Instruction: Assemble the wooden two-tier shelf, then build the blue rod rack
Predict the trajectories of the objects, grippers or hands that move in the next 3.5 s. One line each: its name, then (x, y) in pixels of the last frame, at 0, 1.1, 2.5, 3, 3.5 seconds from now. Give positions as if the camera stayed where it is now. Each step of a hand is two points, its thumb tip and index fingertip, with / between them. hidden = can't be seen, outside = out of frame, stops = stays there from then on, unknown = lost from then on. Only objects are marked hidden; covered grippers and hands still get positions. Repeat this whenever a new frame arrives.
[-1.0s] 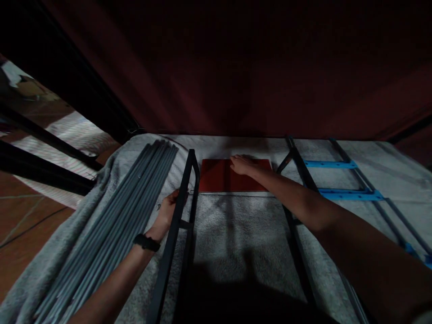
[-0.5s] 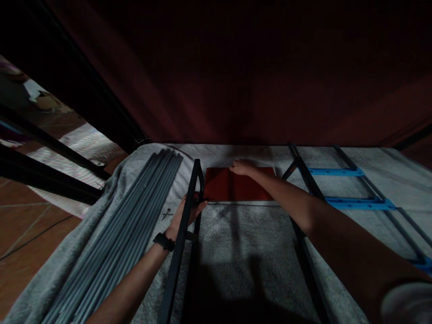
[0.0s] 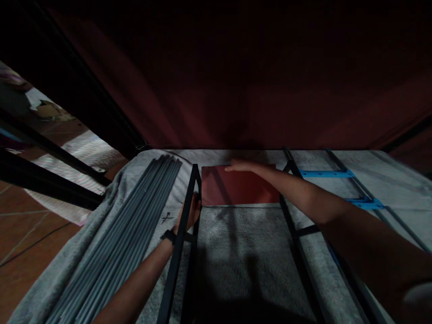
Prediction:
reddish-brown wooden shelf panel: (240, 186) (246, 195) (241, 196) stops
right hand: (226, 170)/(231, 170) (230, 187)/(235, 184) (208, 190)/(189, 190) stops

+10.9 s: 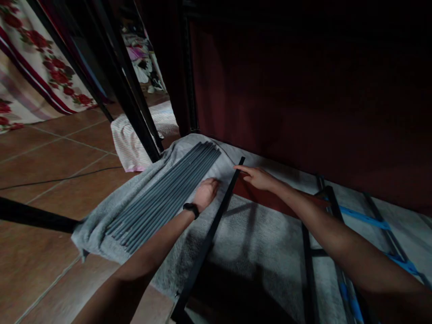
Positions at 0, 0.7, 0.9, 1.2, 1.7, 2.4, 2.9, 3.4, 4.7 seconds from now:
small metal screw: hidden hidden (207, 179) (222, 169) (232, 167) (233, 171) stops
left hand: (219, 188)/(221, 189) (205, 189)/(207, 191) (209, 183)/(210, 186) (224, 168)/(221, 168) (231, 166)/(228, 166) (232, 170)/(228, 169) (235, 169)/(231, 168) (237, 171)/(234, 171) (240, 168)/(234, 174)
right hand: (246, 179)/(234, 167) (250, 179)/(244, 166) (251, 180)/(242, 166) (250, 181)/(241, 165) (250, 181)/(243, 165) (250, 181)/(243, 166) (249, 181)/(241, 171) stops

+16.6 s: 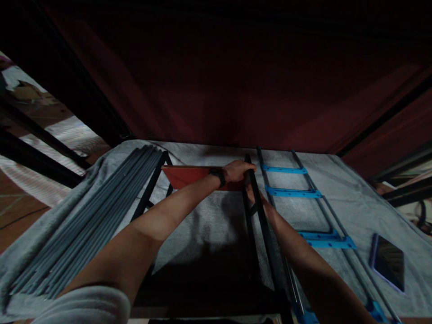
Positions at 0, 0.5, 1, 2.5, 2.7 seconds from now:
small metal screw: hidden hidden hidden (132, 197) (115, 204)
left hand: (242, 175)/(254, 175) (244, 174)/(253, 174) (243, 175)/(255, 164) (132, 206)/(136, 203) (122, 202)/(115, 202)

